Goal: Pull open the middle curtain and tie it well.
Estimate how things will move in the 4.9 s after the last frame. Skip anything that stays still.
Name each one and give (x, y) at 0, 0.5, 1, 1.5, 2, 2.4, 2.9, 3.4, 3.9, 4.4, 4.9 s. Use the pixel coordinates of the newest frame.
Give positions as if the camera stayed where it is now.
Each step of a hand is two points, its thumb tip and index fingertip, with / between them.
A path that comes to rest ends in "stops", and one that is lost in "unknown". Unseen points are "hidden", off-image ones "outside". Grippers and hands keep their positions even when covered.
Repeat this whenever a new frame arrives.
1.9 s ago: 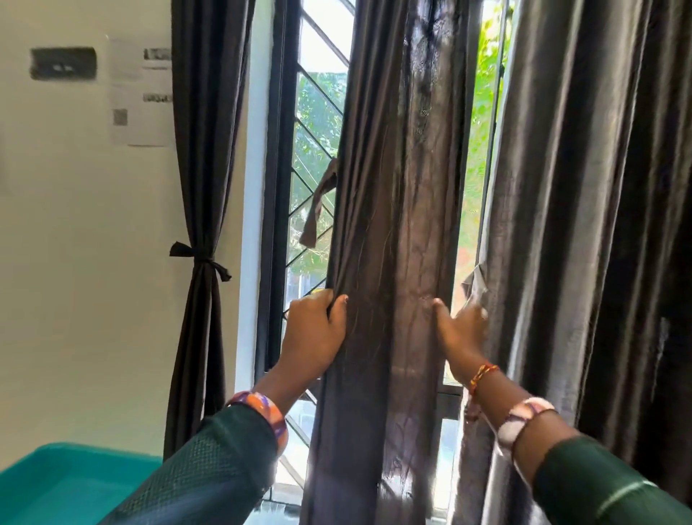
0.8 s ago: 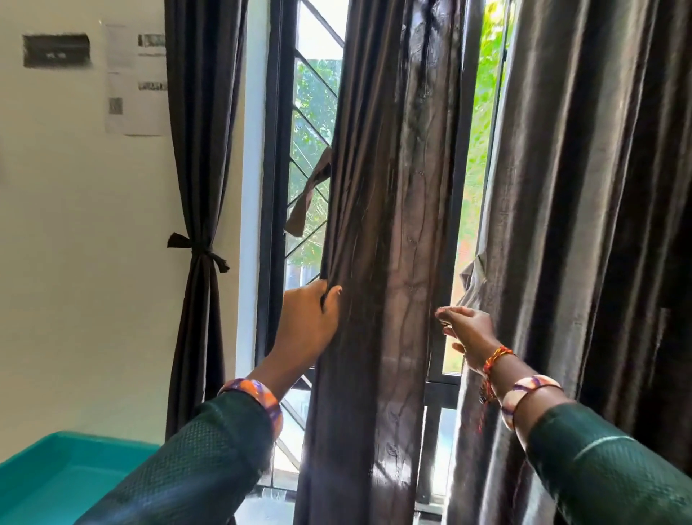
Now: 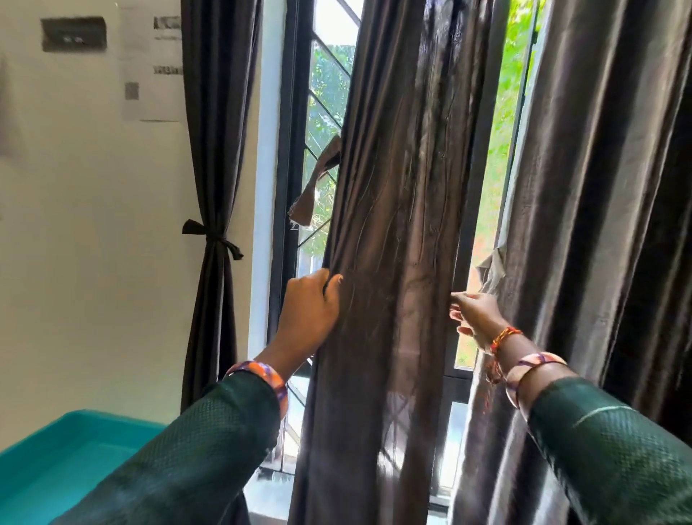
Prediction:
dark brown curtain: (391, 254) (427, 269) (424, 277) (419, 251) (414, 221) (432, 207) (446, 185) (461, 144) (437, 153) (452, 157) (451, 149)
left hand: (337, 271)/(331, 299) (384, 280)/(374, 299) (411, 275)/(399, 301) (418, 273)/(404, 270) (410, 164)/(382, 140) (419, 123)/(422, 138) (459, 81)/(460, 98) (464, 19)/(493, 40) (409, 83)/(374, 104) (452, 66)/(462, 65) (478, 57)/(451, 93)
right hand: (444, 295)/(447, 305) (453, 318)/(470, 287) (392, 347)/(409, 283) (389, 194)/(408, 192) (420, 200)/(412, 179) (441, 191)/(439, 170) (426, 138)/(428, 127) (503, 81)/(489, 95) (494, 109)/(492, 109) (516, 31)/(494, 27) (498, 23)/outside

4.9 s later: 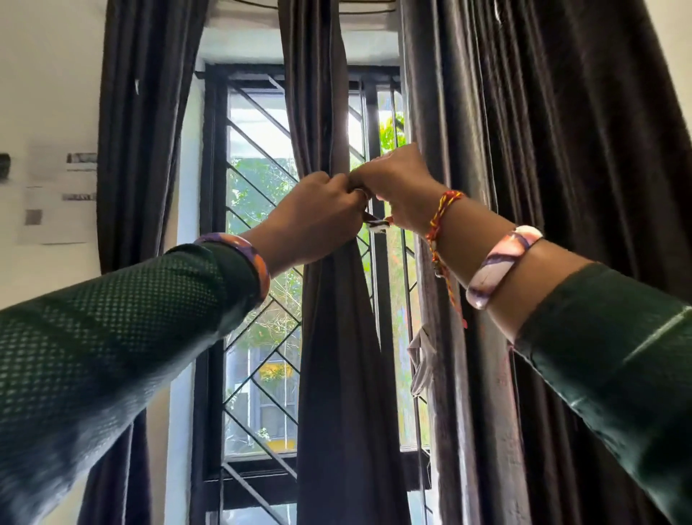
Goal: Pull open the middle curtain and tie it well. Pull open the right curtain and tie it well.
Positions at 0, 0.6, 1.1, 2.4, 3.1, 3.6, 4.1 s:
dark brown curtain: (333, 271) (300, 265) (290, 267) (300, 275) (285, 273) (314, 285) (300, 94)
left hand: (335, 214)/(327, 231) (308, 196)/(307, 197) (280, 219)/(271, 176) (320, 190)/(300, 229) (260, 239)/(259, 263) (284, 307)/(279, 313) (328, 261)/(318, 268)
right hand: (348, 189)/(361, 175) (319, 179)/(315, 183) (286, 186)/(292, 194) (293, 237)/(310, 246) (295, 272)/(298, 274) (306, 306)/(300, 305) (335, 267)/(335, 272)

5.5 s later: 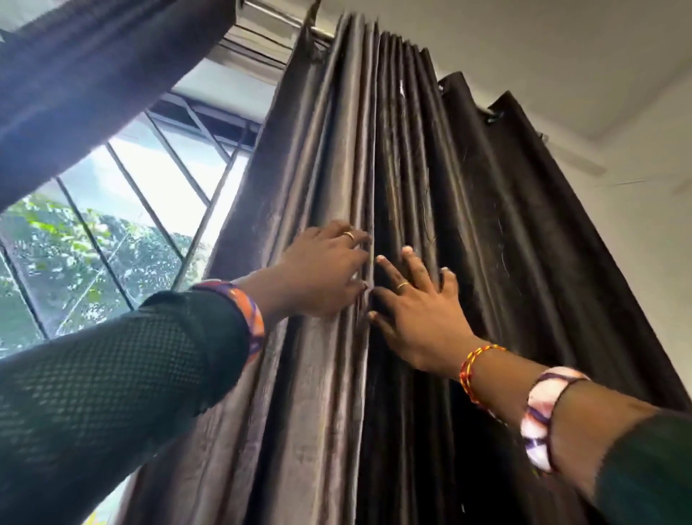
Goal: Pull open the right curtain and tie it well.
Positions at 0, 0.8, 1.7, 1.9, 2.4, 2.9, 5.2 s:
grey curtain: (297, 281) (360, 271) (482, 223) (482, 223) (482, 223) (347, 242) (342, 227)
dark brown curtain: (487, 292) (510, 301) (608, 317) (604, 316) (524, 297) outside outside
left hand: (369, 278)/(372, 253) (439, 286)/(412, 276) (563, 307)/(555, 277) (586, 311)/(585, 282) (501, 301)/(491, 292) (366, 176)/(351, 148) (304, 190)/(298, 194)
right hand: (369, 308)/(370, 287) (444, 319)/(443, 286) (634, 311)/(609, 281) (633, 313)/(610, 283) (523, 316)/(517, 274) (375, 233)/(388, 222) (306, 117)/(300, 143)

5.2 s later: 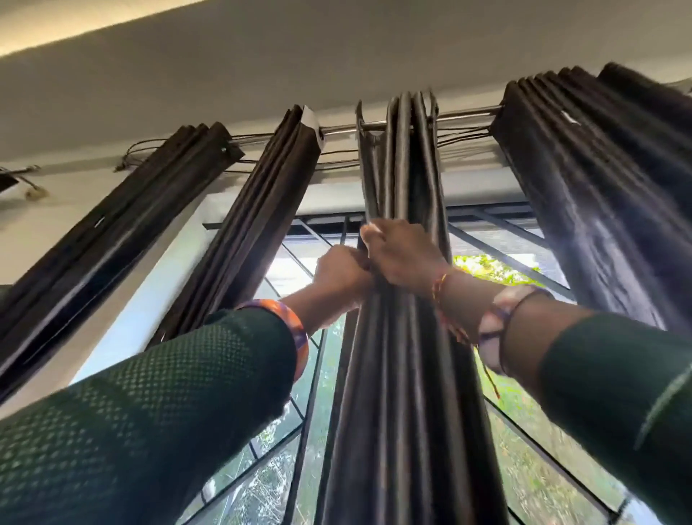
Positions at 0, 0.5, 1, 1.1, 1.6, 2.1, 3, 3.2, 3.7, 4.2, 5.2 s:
grey curtain: (405, 314) (437, 306) (463, 299) (440, 303) (384, 357) outside outside outside hidden hidden hidden
left hand: (378, 281)/(375, 285) (386, 250)/(384, 259) (430, 215)/(425, 223) (429, 198)/(416, 219) (332, 335)/(325, 313) outside outside outside unknown

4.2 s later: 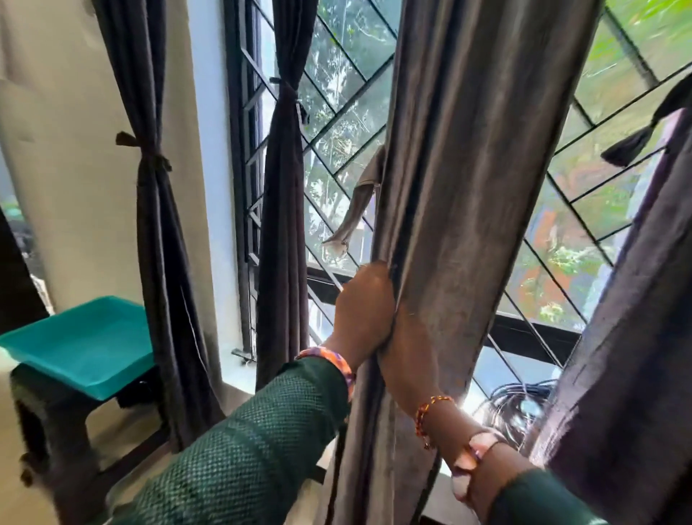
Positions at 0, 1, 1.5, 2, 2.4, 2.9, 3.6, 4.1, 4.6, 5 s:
grey curtain: (449, 249) (429, 273) (445, 276) (466, 276) (427, 262) (395, 251) (437, 247) (446, 222) (425, 179) (444, 157)
left hand: (385, 272)/(383, 274) (334, 264)/(331, 272) (362, 272)/(359, 276) (394, 275)/(383, 289) (321, 257)/(319, 268) (357, 272)/(355, 278) (406, 301)/(405, 293) (450, 211)/(435, 199) (458, 130)/(446, 147) (403, 114)/(429, 135)
right hand: (383, 324)/(385, 303) (424, 287)/(485, 261) (416, 321)/(433, 284) (362, 365)/(360, 339) (479, 306)/(571, 287) (403, 312)/(422, 257) (418, 241)/(446, 213) (444, 231)/(432, 231) (395, 225)/(393, 200) (504, 183)/(504, 189)

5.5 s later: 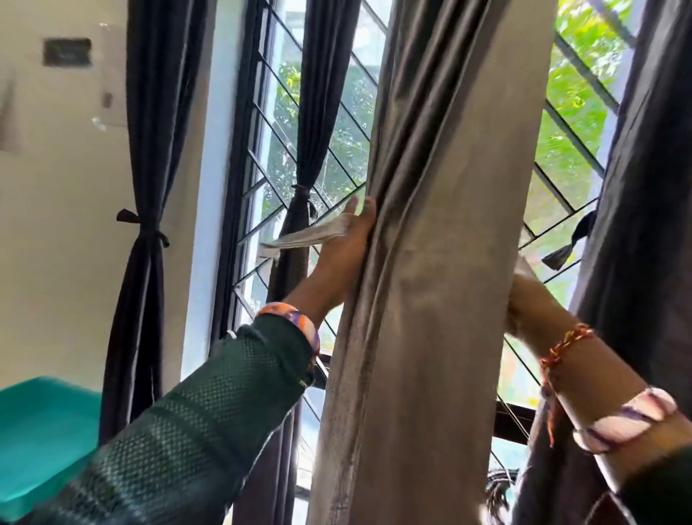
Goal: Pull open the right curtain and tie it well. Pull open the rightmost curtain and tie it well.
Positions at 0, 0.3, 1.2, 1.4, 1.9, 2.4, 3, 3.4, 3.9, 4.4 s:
grey curtain: (432, 260) (433, 244) (486, 251) (467, 251) (442, 236) (402, 241) (430, 229) (438, 223) (490, 101) outside
dark brown curtain: (643, 249) (643, 249) (643, 249) (643, 249) (643, 249) (643, 249) (643, 249) (643, 249) (643, 249) outside
left hand: (376, 194)/(383, 211) (425, 203)/(407, 155) (513, 248)/(521, 238) (478, 236)/(492, 219) (457, 231)/(473, 199) (422, 231)/(414, 223) (477, 212)/(445, 217) (446, 200)/(418, 203) (460, 223)/(459, 221) (600, 117)/(579, 112)
right hand: (461, 257)/(462, 265) (437, 235)/(450, 249) (520, 214)/(527, 224) (501, 229)/(496, 223) (466, 219)/(497, 205) (420, 275)/(418, 267) (426, 262)/(436, 268) (455, 273)/(469, 272) (466, 221)/(484, 227) (661, 108)/(650, 98)

